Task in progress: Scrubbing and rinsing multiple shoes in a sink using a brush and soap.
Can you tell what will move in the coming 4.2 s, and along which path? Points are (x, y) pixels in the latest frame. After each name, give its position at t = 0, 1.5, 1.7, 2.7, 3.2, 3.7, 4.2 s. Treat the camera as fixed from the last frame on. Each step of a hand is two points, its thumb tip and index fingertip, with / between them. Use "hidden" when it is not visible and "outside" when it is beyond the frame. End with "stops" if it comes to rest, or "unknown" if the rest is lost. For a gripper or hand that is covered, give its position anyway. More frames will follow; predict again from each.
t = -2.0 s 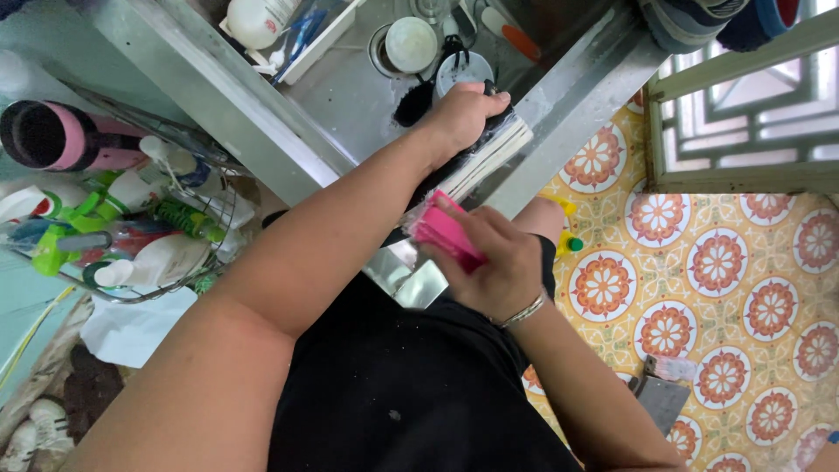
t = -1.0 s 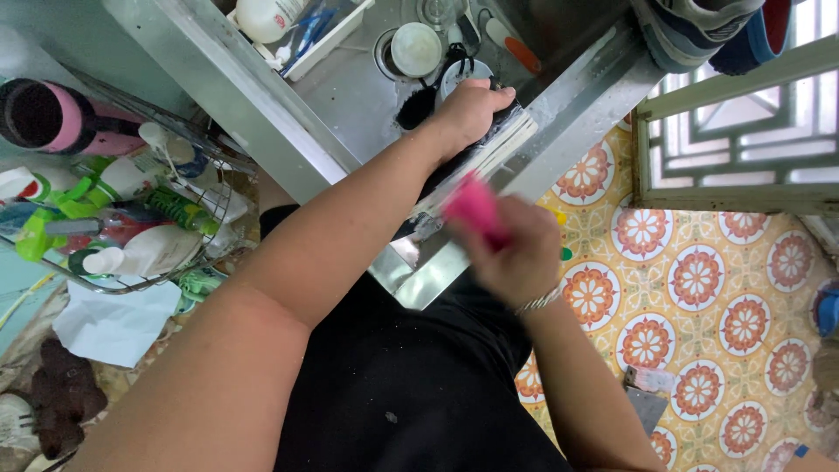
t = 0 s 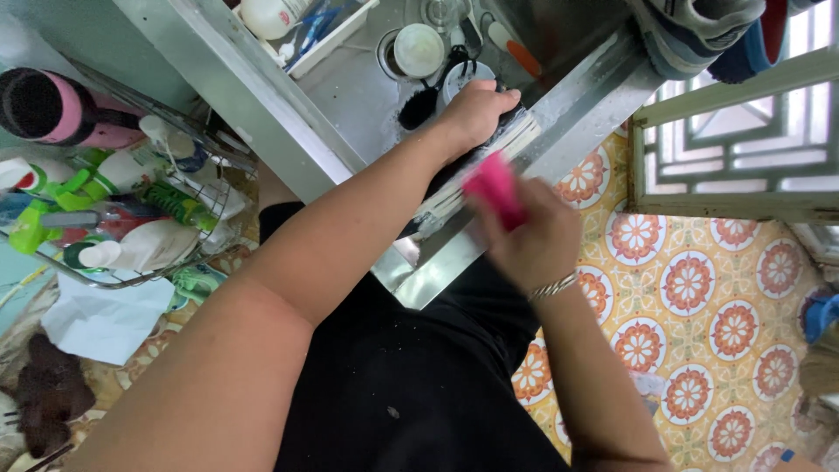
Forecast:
pink scrub brush: (496, 190) (495, 194) (457, 228) (525, 170) (524, 159) (532, 158) (537, 149)
right hand: (462, 210)/(488, 199) (462, 214)/(485, 189) (446, 231)/(464, 200) (503, 182)/(525, 185) (501, 174)/(521, 161) (508, 178)/(523, 157) (512, 165)/(533, 154)

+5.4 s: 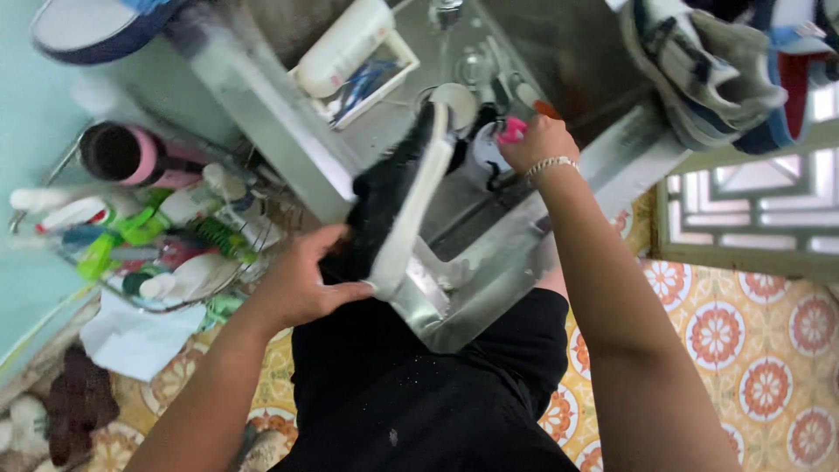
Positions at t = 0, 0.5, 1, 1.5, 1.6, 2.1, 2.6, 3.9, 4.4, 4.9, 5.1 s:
black shoe with white sole: (400, 199) (390, 208) (448, 274) (451, 274) (447, 272) (457, 273) (458, 272) (453, 281) (448, 279) stops
pink scrub brush: (511, 130) (530, 132) (563, 225) (567, 241) (543, 259) (551, 248) (528, 271) (563, 244) (544, 260) (543, 255) (561, 239)
left hand: (368, 290)/(351, 236) (373, 283)/(336, 232) (403, 332)/(399, 275) (405, 330)/(398, 270) (405, 329)/(398, 273) (420, 339)/(410, 271) (425, 339)/(413, 272) (406, 347)/(405, 288) (400, 342)/(400, 276) stops
right hand: (494, 141)/(527, 136) (517, 139)/(547, 119) (540, 237)/(562, 208) (547, 248)/(568, 235) (525, 275)/(544, 252) (530, 259)/(552, 244) (512, 282)/(515, 269) (542, 255)/(557, 239) (529, 279)/(544, 264) (529, 273)/(539, 260) (542, 252)/(550, 240)

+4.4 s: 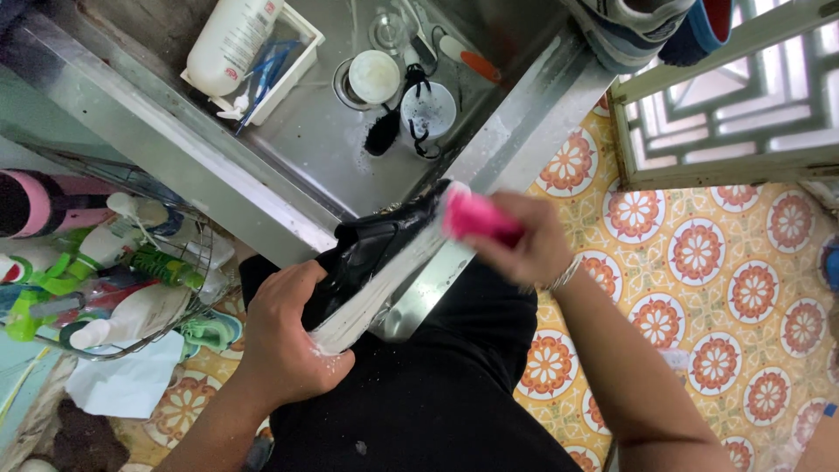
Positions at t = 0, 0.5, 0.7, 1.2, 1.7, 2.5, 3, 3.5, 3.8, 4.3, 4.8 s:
black shoe with white sole: (383, 262) (380, 262) (379, 261) (383, 255) (392, 258) (387, 257) (385, 254) (391, 252) (391, 249) (375, 230) (355, 216)
pink scrub brush: (478, 219) (478, 214) (495, 193) (453, 245) (440, 270) (473, 213) (472, 220) (444, 262) (457, 236) (495, 192) (526, 212)
left hand: (346, 338)/(330, 272) (343, 337)/(330, 271) (343, 336)/(329, 268) (359, 335)/(330, 263) (382, 337)/(352, 268) (371, 335)/(343, 265) (372, 333)/(342, 271) (378, 332)/(348, 265) (368, 331)/(341, 257) (340, 285)/(359, 186) (426, 229)/(448, 211)
right hand: (467, 243)/(480, 223) (467, 236)/(474, 221) (479, 211)/(486, 197) (440, 269)/(443, 245) (427, 295)/(426, 255) (457, 231)/(471, 221) (456, 238)/(473, 222) (428, 287)/(425, 265) (440, 253)/(440, 238) (487, 184)/(488, 167) (515, 213)/(532, 173)

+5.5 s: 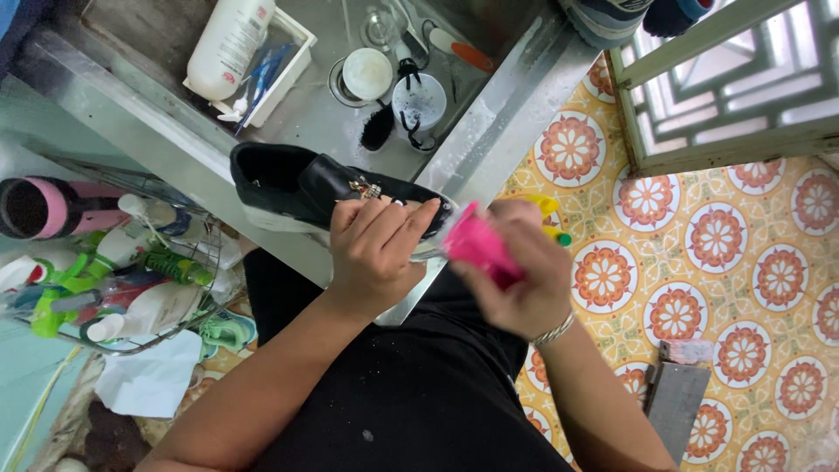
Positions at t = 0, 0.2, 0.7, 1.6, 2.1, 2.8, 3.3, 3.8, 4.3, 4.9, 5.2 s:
black shoe with white sole: (334, 194) (334, 195) (323, 196) (361, 190) (360, 203) (358, 205) (356, 215) (351, 214) (325, 194) (372, 162) (374, 134)
pink scrub brush: (482, 246) (494, 235) (474, 238) (491, 241) (440, 283) (469, 247) (453, 253) (436, 284) (322, 131) stops
left hand: (431, 236)/(434, 200) (415, 238)/(435, 203) (408, 240)/(426, 201) (390, 259)/(410, 220) (407, 258)/(406, 232) (383, 272)/(395, 235) (375, 288)/(372, 244) (382, 296)/(360, 244) (364, 242)/(334, 215) (366, 186)/(370, 151) (362, 113)/(369, 127)
right hand: (459, 262)/(482, 229) (460, 257)/(480, 231) (448, 259)/(467, 219) (462, 258)/(483, 228) (421, 295)/(434, 276) (430, 276)/(442, 258) (417, 280)/(435, 260) (399, 296)/(409, 274) (387, 183)/(367, 194) (417, 130)/(388, 139) outside

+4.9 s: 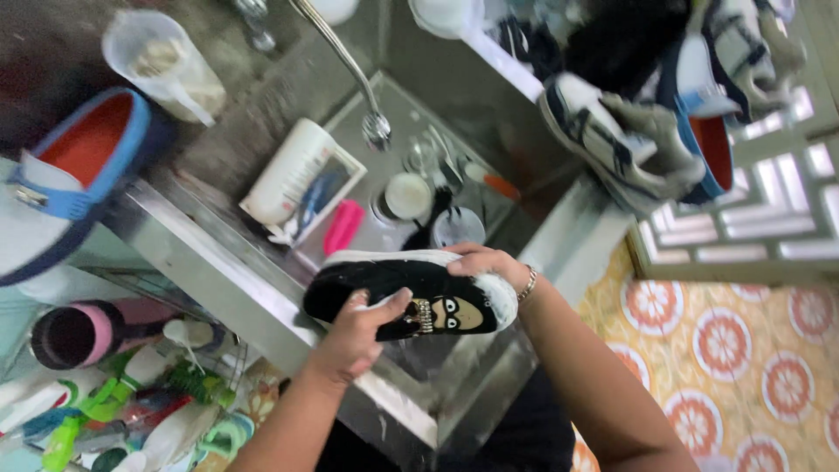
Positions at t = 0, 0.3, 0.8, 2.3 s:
black shoe with white sole: (409, 296) (401, 251) (387, 238) (383, 232)
left hand: (403, 322)/(411, 292) (392, 234)/(395, 240) (371, 218)/(382, 224) (342, 222)/(367, 227)
right hand: (455, 269)/(420, 265) (409, 97)/(402, 75) (281, 18)/outside (390, 134)/(375, 117)

